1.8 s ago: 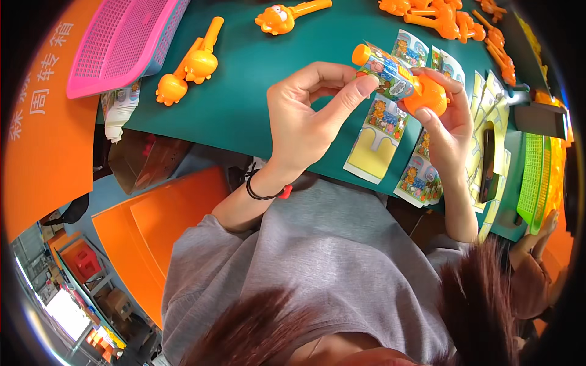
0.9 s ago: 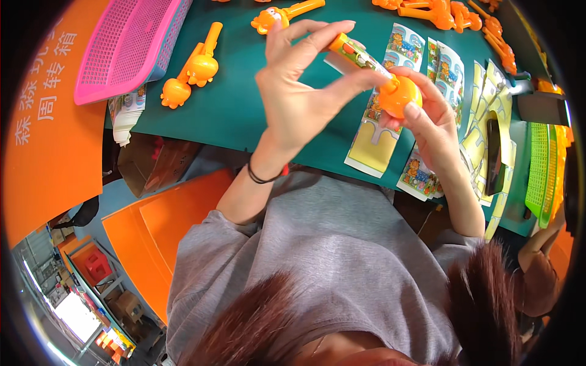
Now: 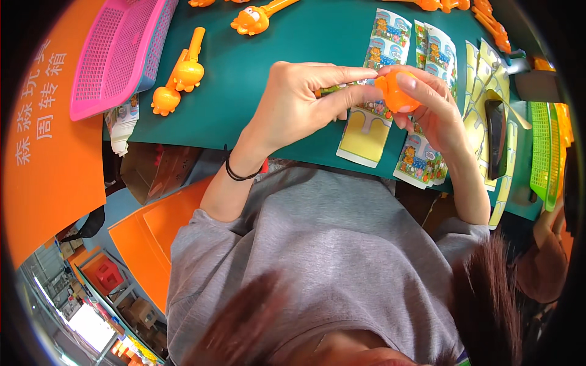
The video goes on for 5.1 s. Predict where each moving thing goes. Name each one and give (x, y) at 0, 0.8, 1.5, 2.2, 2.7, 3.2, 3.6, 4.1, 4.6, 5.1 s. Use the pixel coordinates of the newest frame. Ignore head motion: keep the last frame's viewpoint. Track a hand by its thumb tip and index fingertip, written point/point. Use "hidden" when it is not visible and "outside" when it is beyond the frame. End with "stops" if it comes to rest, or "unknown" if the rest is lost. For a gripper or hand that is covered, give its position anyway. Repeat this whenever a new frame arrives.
orange cat-head toy stick: (381, 90) outside stops
orange cat-head toy stick: hidden hidden hidden hidden hidden hidden hidden outside (424, 1) (425, 51)
yellow sticker backing strip: (373, 108) (380, 91) (362, 91) (354, 90) (357, 86) (364, 87) stops
cartoon sticker label: (374, 104) (374, 104) (363, 91) (353, 90) (355, 88) (358, 86) (400, 58) (340, 61) (320, 29) (354, 44)
left hand: (365, 92)/(368, 80) (333, 100)/(320, 76) (354, 119)/(362, 122) (356, 124)/(358, 119) (354, 122)/(354, 120) (353, 128)/(358, 110) (359, 123)/(363, 111) (315, 63)/(315, 54) (306, 55)/(289, 26) (320, 71)/(315, 36)
right hand: (405, 74)/(375, 76) (381, 25)/(375, 5) (371, 123)/(366, 102) (374, 121)/(368, 107) (374, 106)/(369, 99) (367, 98)/(366, 93) (419, 66)/(421, 53) (378, 89)/(382, 63) (432, 13)/outside (447, 39)/(419, 24)

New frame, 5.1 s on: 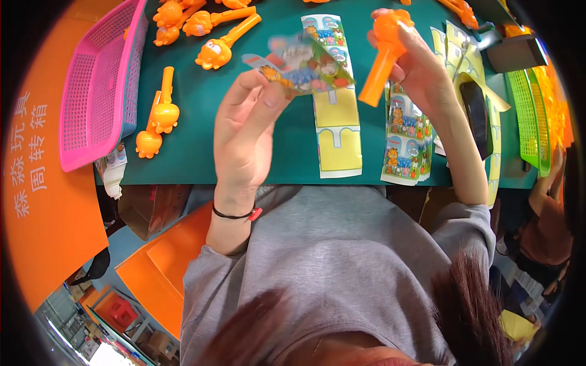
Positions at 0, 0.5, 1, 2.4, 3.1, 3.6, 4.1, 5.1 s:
orange cat-head toy stick: (385, 50) (382, 66) (374, 66) (378, 86) (376, 88) (377, 92) (373, 93) (332, 76)
cartoon sticker label: (305, 68) (311, 42) (371, 116) (370, 108) (368, 108) (369, 110) (363, 111) (330, 70)
left hand: (282, 97)/(273, 61) (338, 99)/(303, 60) (344, 122)/(343, 111) (352, 105)/(349, 100) (347, 106)/(346, 101) (354, 116)/(346, 106) (374, 118)/(331, 65) (320, 86)/(314, 87)
right hand: (408, 31)/(378, 22) (422, 62)/(379, 20) (396, 32)/(359, 31) (378, 37)/(358, 40) (376, 35)/(357, 39) (376, 39)/(358, 42) (370, 51)/(353, 44) (373, 76)/(362, 45)

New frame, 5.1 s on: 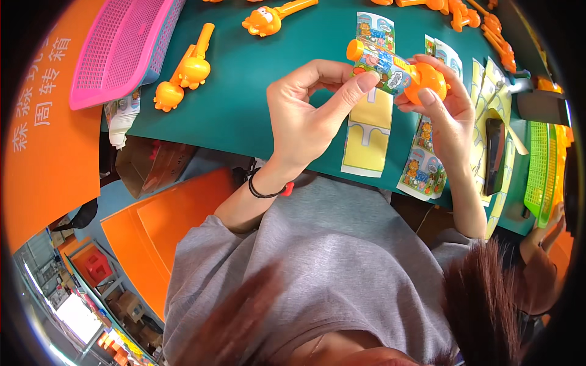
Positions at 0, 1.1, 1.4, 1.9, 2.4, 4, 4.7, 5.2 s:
orange cat-head toy stick: (406, 75) (384, 84) (393, 88) (391, 100) (382, 105) (147, 21) stops
yellow sticker backing strip: (372, 102) (372, 102) (372, 102) (372, 102) (372, 102) (385, 117) stops
cartoon sticker label: (383, 70) (358, 59) (367, 72) (368, 89) hidden hidden hidden hidden
cartoon sticker label: (375, 66) (375, 66) (375, 66) (375, 66) (375, 66) (380, 80) stops
left hand: (373, 82)/(365, 80) (365, 69)/(357, 30) (365, 93)/(372, 51) (366, 100)/(378, 80) (359, 97)/(370, 92) (376, 113)/(379, 98) (379, 115)/(382, 106) (376, 115)/(376, 103)
right hand: (420, 88)/(415, 56) (423, 84)/(389, 83) (430, 73)/(394, 79) (415, 84)/(388, 91) (398, 99)/(374, 93) (396, 102)/(390, 90) (392, 105)/(386, 93) (390, 107)/(387, 95)

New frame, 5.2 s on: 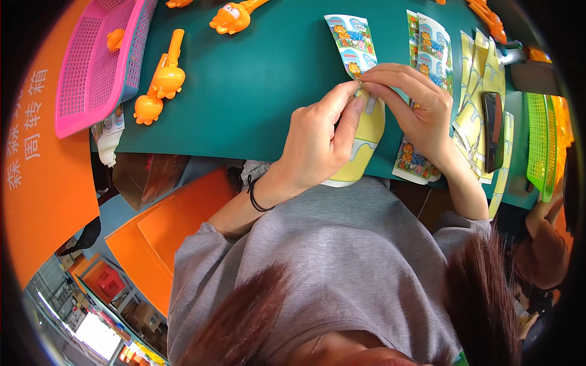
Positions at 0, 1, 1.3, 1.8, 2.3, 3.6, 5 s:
orange cat-head toy stick: hidden hidden hidden outside (446, 3) (397, 57) (397, 67)
cartoon sticker label: (360, 66) (370, 63) (375, 57) (323, 46) outside (395, 101) (393, 95)
left hand: (361, 101)/(360, 87) (357, 123)/(358, 105) (352, 88)/(355, 77) (304, 73)/(296, 55) (343, 92)/(310, 32) (369, 108)/(365, 98) (374, 99)/(369, 92)
right hand: (375, 90)/(371, 77) (386, 55)/(383, 49) (394, 82)/(391, 74) outside outside (426, 30)/(388, 18) (429, 31)/(390, 21)

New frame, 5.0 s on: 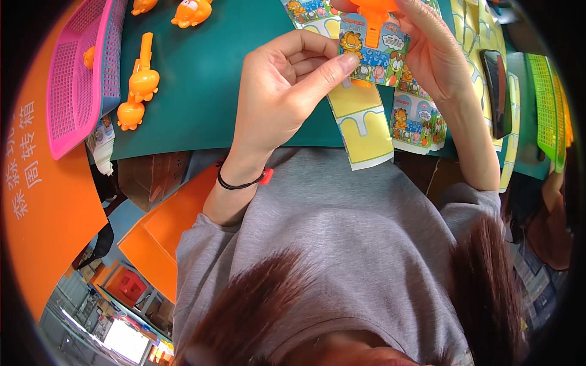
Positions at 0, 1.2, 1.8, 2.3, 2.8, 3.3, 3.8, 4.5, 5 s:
orange cat-head toy stick: (374, 25) (352, 29) (346, 19) (333, 34) (322, 28) (347, 31) (345, 48) (93, 78) (93, 78)
yellow sticker backing strip: (353, 96) (353, 96) (353, 96) (353, 96) (353, 96) (353, 96) (353, 96) (345, 71) (347, 82)
cartoon sticker label: (373, 55) (328, 55) (318, 17) (302, 19) (295, 21) (314, 35) (308, 57) (93, 63) (93, 63)
left hand: (350, 63)/(344, 56) (361, 56)/(304, 4) (309, 41)/(296, 39) (316, 29)/(277, 19) (289, 31)/outside (293, 48)/(284, 5) (318, 51)/(327, 37) (173, 35)/(161, 28) (331, 47)/(333, 34)
right hand: outside (365, 24)/outside (382, 22)/outside (371, 17)/(340, 36) (360, 31)/(332, 18) (398, 4)/(354, 28) (370, 25)/(343, 30) outside (359, 41)/(343, 20)

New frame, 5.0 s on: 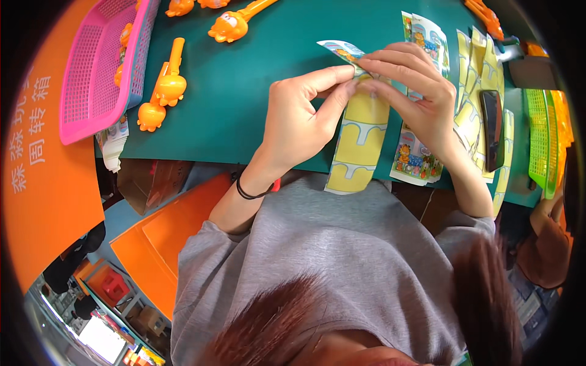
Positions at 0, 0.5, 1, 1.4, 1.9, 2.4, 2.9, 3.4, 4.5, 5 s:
orange cat-head toy stick: hidden hidden hidden hidden outside outside (377, 51) (405, 64) (384, 75) (381, 76)
yellow sticker backing strip: (364, 119) (360, 125) (342, 117) (363, 117) (355, 122) stops
cartoon sticker label: (346, 55) (343, 65) (378, 53) (383, 33) (345, 49) (307, 11) (318, 9) (394, 119) (381, 108) (379, 108)
left hand: (353, 86)/(355, 73) (353, 94)/(358, 79) (335, 89)/(333, 68) (356, 108)/(357, 78) (327, 69)/(331, 62) (311, 72)/(288, 39) (357, 77)/(318, 31) (361, 113)/(359, 105) (364, 103)/(359, 97) (361, 104)/(358, 98)
right hand: (376, 82)/(367, 63) (376, 81)/(370, 71) (394, 41)/(387, 37) (399, 16)/(395, 11) (359, 89)/(354, 80) outside (403, 63)/(394, 10) (449, 45)/(398, 14) (409, 45)/(373, 29) (404, 46)/(368, 33)

